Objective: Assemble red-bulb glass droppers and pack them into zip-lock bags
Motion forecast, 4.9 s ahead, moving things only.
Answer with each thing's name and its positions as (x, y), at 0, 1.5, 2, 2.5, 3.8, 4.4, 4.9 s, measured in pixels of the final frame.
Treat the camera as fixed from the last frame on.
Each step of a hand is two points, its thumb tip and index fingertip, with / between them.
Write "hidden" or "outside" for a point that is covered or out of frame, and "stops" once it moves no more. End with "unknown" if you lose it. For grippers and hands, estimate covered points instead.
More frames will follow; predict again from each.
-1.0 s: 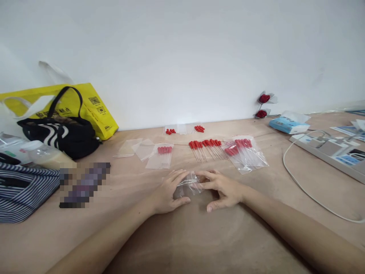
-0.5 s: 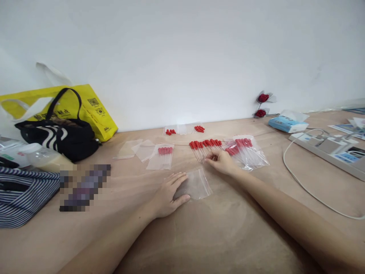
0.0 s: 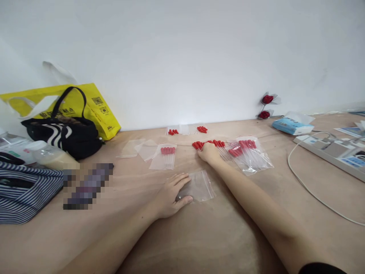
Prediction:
red-bulb glass dropper: (204, 153) (207, 182) (197, 190) stops
red-bulb glass dropper: hidden hidden hidden (207, 154) (220, 168) (202, 181) (194, 186)
left hand: (191, 198)/(191, 180) (188, 198)/(190, 176) (190, 202)/(192, 177) (190, 201)/(192, 178) (188, 206)/(191, 181) stops
right hand: (201, 152)/(202, 151) (209, 182)/(209, 178) (205, 188)/(206, 189) (211, 156)/(210, 156) (219, 164)/(224, 158) (209, 179)/(211, 176) (207, 180)/(205, 184)

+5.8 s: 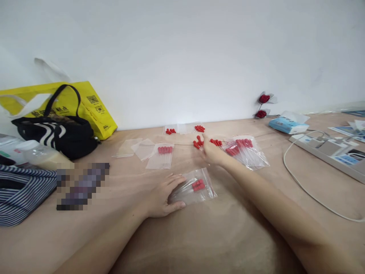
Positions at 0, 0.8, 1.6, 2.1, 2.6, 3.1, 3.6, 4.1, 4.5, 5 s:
red-bulb glass dropper: (202, 146) (210, 171) (191, 185) stops
red-bulb glass dropper: hidden hidden hidden hidden (202, 153) (213, 151) (219, 163) (203, 175) (193, 180) (189, 181)
right hand: (204, 153)/(200, 139) (215, 164)/(217, 161) (201, 180)/(203, 182) (206, 154)/(204, 154) (200, 150)/(203, 150) (213, 153)/(213, 144) (218, 161)/(224, 153) (208, 172)/(210, 167) (202, 177)/(202, 176) (205, 168)/(204, 171)

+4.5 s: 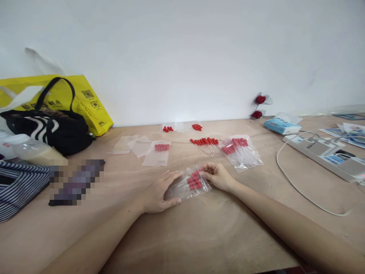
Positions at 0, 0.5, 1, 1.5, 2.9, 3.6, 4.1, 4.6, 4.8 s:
red-bulb glass dropper: hidden hidden (199, 149) (206, 164) (217, 170) (197, 185) (190, 189) hidden hidden
left hand: (180, 201)/(183, 175) (180, 199)/(183, 175) (180, 201)/(183, 176) (181, 200)/(184, 176) (183, 197)/(184, 173) (183, 197)/(184, 173) (182, 196)/(183, 174) (189, 172)/(185, 161) (193, 168)/(188, 166)
right hand: (198, 174)/(198, 173) (201, 166)/(201, 169) (198, 149)/(202, 152) (204, 165)/(205, 158) (219, 167)/(224, 163) (207, 182)/(207, 180) (205, 193)/(205, 176) (209, 176)/(207, 161) (209, 174)/(207, 160)

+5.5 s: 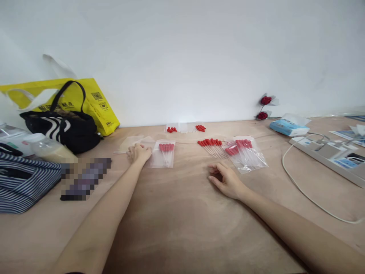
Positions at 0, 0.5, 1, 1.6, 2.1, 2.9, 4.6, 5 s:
clear zip-lock bag: (144, 147) (134, 146) (176, 169) (179, 182) (181, 182) (181, 183) (186, 182) (188, 183)
red-bulb glass dropper: hidden hidden hidden hidden hidden hidden (213, 148) (219, 162)
left hand: (152, 149)/(144, 147) (135, 152)/(135, 150) (185, 186)/(181, 175) (193, 201)/(193, 171) (195, 199)/(194, 170) (197, 197)/(194, 170) (192, 197)/(192, 174) (192, 196)/(192, 173)
right hand: (212, 178)/(208, 169) (212, 179)/(207, 174) (197, 177)/(196, 167) (206, 185)/(201, 184) (205, 187)/(199, 184) (205, 208)/(194, 191) (211, 143)/(209, 141) (221, 158)/(225, 152)

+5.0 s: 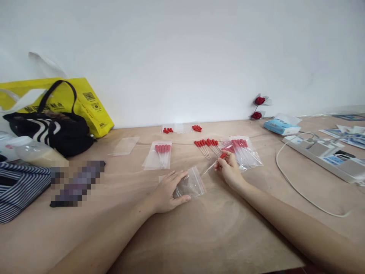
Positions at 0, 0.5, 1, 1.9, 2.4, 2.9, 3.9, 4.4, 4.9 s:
red-bulb glass dropper: (216, 163) (198, 179) (190, 187) stops
red-bulb glass dropper: hidden hidden hidden (212, 147) (214, 166) (206, 172) (189, 183) stops
red-bulb glass dropper: hidden hidden hidden hidden (202, 151) (202, 151) (202, 151) (203, 150) (218, 165)
left hand: (189, 198)/(189, 174) (195, 197)/(194, 171) (187, 199)/(190, 178) (187, 199)/(188, 178) (187, 199)/(189, 177) (182, 198)/(185, 173) (183, 201)/(186, 177) stops
right hand: (218, 159)/(221, 152) (204, 178)/(203, 175) (210, 168)/(207, 169) (211, 150)/(209, 150) (214, 164)/(217, 164) (211, 169)/(211, 166) (206, 169)/(203, 163) (200, 149)/(202, 144) (218, 163)/(223, 154)

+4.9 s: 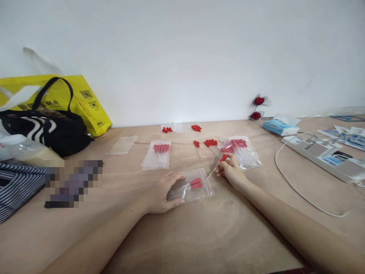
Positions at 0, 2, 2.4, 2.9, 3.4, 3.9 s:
red-bulb glass dropper: (218, 164) (187, 179) stops
red-bulb glass dropper: (212, 149) hidden (220, 167) (214, 174) (201, 182) (190, 189)

